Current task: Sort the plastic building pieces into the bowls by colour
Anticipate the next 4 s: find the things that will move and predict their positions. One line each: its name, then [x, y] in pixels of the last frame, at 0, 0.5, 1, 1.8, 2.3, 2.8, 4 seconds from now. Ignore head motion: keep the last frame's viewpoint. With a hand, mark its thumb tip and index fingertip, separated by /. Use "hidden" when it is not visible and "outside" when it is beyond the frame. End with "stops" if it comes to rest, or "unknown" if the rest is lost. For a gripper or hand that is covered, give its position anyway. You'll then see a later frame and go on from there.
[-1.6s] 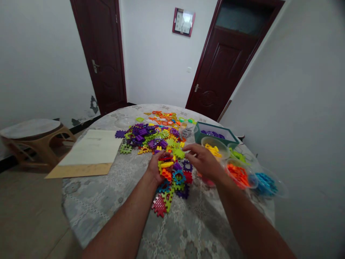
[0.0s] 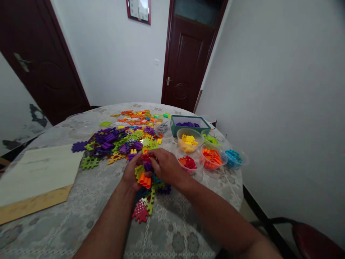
small handful of mixed plastic pieces: [144, 173] [145, 171] [145, 171] [142, 167] [143, 166] [144, 167] [148, 159]
small red toothed piece: [147, 157] [195, 150] [188, 159] hidden hidden hidden hidden
orange ridged plastic piece: [145, 181] [145, 179] [145, 178] [153, 174] [196, 148] [208, 155] hidden
small lime green gear: [139, 172] [139, 171] [139, 171] [137, 171] [137, 170] [137, 172] [192, 138]
purple ridged plastic piece: [148, 167] [147, 166] [146, 165] [144, 164] [143, 165] [144, 165] [146, 157]
left hand: [145, 154]/[149, 156] [141, 153]/[147, 155] [139, 153]/[145, 156] [136, 153]/[142, 155] [137, 153]/[143, 154] [138, 154]/[144, 155] [149, 159]/[144, 150]
right hand: [152, 159]/[147, 155] [199, 148]/[196, 145] [190, 155]/[184, 152] [161, 177]/[155, 172] [201, 148]/[196, 145] [214, 149]/[209, 148] [198, 138]/[195, 133]

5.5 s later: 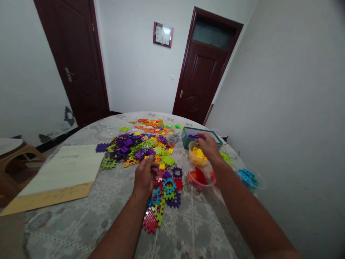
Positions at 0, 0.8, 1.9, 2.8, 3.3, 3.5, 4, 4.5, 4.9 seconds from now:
bunch of flat red, green and purple pieces: [163, 198] [163, 198] [160, 209] [163, 204] [162, 195] [162, 192] [162, 188] stops
left hand: [153, 155]/[155, 159] [144, 156]/[147, 162] [146, 155]/[147, 158] [168, 225]/[164, 186] [159, 203]/[161, 183] [159, 202]/[159, 180] [160, 199]/[160, 179] [159, 199]/[159, 179] [157, 193]/[153, 178]
right hand: [197, 140]/[195, 135] [173, 180]/[165, 172] [172, 180]/[167, 176] [167, 182]/[163, 176] [167, 183]/[164, 180] [168, 184]/[165, 178] [168, 184]/[166, 174] [168, 184]/[167, 175] [167, 184]/[165, 180]

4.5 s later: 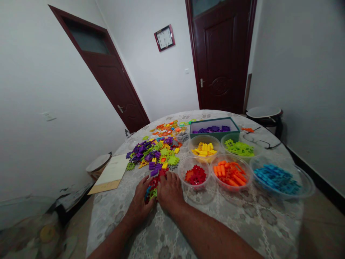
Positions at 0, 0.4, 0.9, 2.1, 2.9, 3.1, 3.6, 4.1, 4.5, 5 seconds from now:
bunch of flat red, green and purple pieces: [153, 188] [153, 186] [158, 187] [146, 168] [145, 166] [146, 166] [144, 166] [144, 166] [149, 166] [151, 168]
large red gear: hidden hidden hidden hidden [150, 177] [150, 177] [155, 191] [160, 176] [155, 178] [157, 178]
dark purple square piece: hidden hidden hidden [151, 202] [151, 202] [151, 202] [157, 192] [161, 183] [154, 191] [155, 192]
red square lattice piece: [104, 206] [104, 206] [104, 206] [104, 206] [104, 206] [104, 206] [116, 196] [127, 188] hidden hidden
left hand: [153, 195]/[154, 178] [153, 190]/[151, 178] [153, 179]/[153, 173] [139, 162]/[145, 160] [140, 164]/[144, 159] [140, 164]/[144, 160] [139, 164]/[141, 162] [139, 164]/[142, 161] [144, 165]/[150, 160] [146, 166]/[151, 160]
right hand: [160, 183]/[161, 175] [160, 183]/[160, 179] [163, 180]/[161, 180] [146, 157]/[146, 157] [145, 152]/[148, 150] [147, 165]/[148, 163] [150, 204]/[149, 186] [154, 181]/[155, 180] [148, 181]/[153, 183] [149, 181]/[154, 183]

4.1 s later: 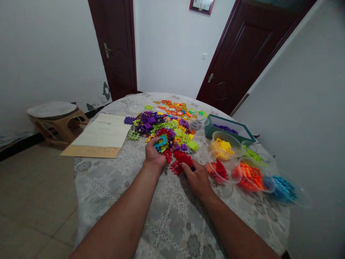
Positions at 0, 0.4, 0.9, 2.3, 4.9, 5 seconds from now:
bunch of flat red, green and purple pieces: [164, 142] [170, 144] [174, 147] [177, 150] [177, 157] [178, 157]
blue square frame piece: [161, 143] [168, 146] [171, 147] [170, 142] [173, 141] [174, 141]
dark purple square piece: [191, 168] [183, 175] [184, 175] [187, 170] hidden hidden
left hand: [161, 138]/[163, 134] [168, 141]/[173, 137] [173, 143]/[177, 138] [182, 145]/[177, 143] [182, 145]/[178, 141] [183, 146]/[179, 141]
right hand: [182, 164]/[179, 162] [179, 162]/[176, 165] [179, 162]/[177, 165] [190, 156]/[183, 159] [179, 148]/[172, 141] [182, 140]/[176, 135]

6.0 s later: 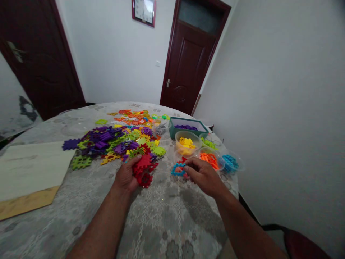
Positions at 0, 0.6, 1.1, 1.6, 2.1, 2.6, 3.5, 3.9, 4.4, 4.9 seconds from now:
bunch of flat red, green and purple pieces: [144, 168] [145, 167] [140, 171] [148, 171] [149, 172] [149, 171] [149, 170] [149, 170] [150, 171] [150, 174]
blue square frame piece: [179, 170] [234, 158] hidden hidden hidden hidden hidden hidden hidden hidden
large red gear: [143, 163] [144, 166] [139, 173] [148, 173] [150, 174] [149, 170] [150, 168] [151, 168] [151, 169] [156, 166]
dark purple square piece: hidden [155, 162] [153, 165] [160, 166] [160, 166] [160, 166] [161, 164] [162, 165] [162, 166] [163, 170]
red square window piece: hidden hidden [144, 157] [154, 158] [160, 158] [187, 150] [188, 159] hidden hidden hidden
flat lime green toothed piece: hidden [139, 155] [134, 160] [143, 160] [146, 161] [143, 159] [143, 158] [144, 158] [144, 159] [148, 161]
left hand: [142, 157]/[141, 155] [145, 162]/[145, 156] [138, 165]/[139, 157] [148, 165]/[149, 161] [152, 165]/[152, 161] [149, 162]/[150, 162] [149, 160]/[150, 160] [150, 161]/[150, 160] [150, 160]/[151, 160] [147, 159]/[152, 160]
right hand: [184, 169]/[182, 170] [240, 157]/[237, 153] [233, 151]/[228, 147] [188, 168]/[179, 160] [162, 156]/[158, 156] [195, 149]/[191, 148] [195, 156]/[187, 151] [191, 159]/[185, 158] [174, 168]/[171, 158] [169, 168]/[161, 163]

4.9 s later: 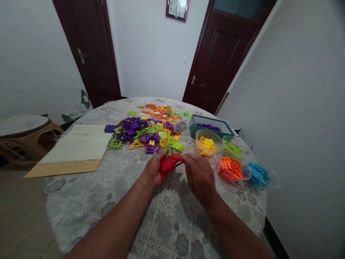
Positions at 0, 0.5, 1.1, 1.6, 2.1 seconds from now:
bunch of flat red, green and purple pieces: [168, 165] [170, 166] [172, 178] [169, 173] [169, 172]
large red gear: [175, 158] [194, 162] hidden hidden hidden
dark purple square piece: [181, 164] [181, 168] [180, 182] [178, 179] [177, 180]
flat lime green toothed piece: [168, 152] [171, 154] [175, 167] [219, 143] hidden
red square lattice piece: hidden hidden [168, 189] [161, 196] [161, 196]
left hand: [168, 151]/[171, 152] [171, 153]/[174, 154] [178, 160]/[179, 159] [174, 156]/[175, 154] [174, 156]/[176, 155]
right hand: [188, 163]/[181, 157] [200, 160]/[194, 151] [181, 165]/[176, 157] [223, 147]/[220, 144] [192, 184]/[187, 176]

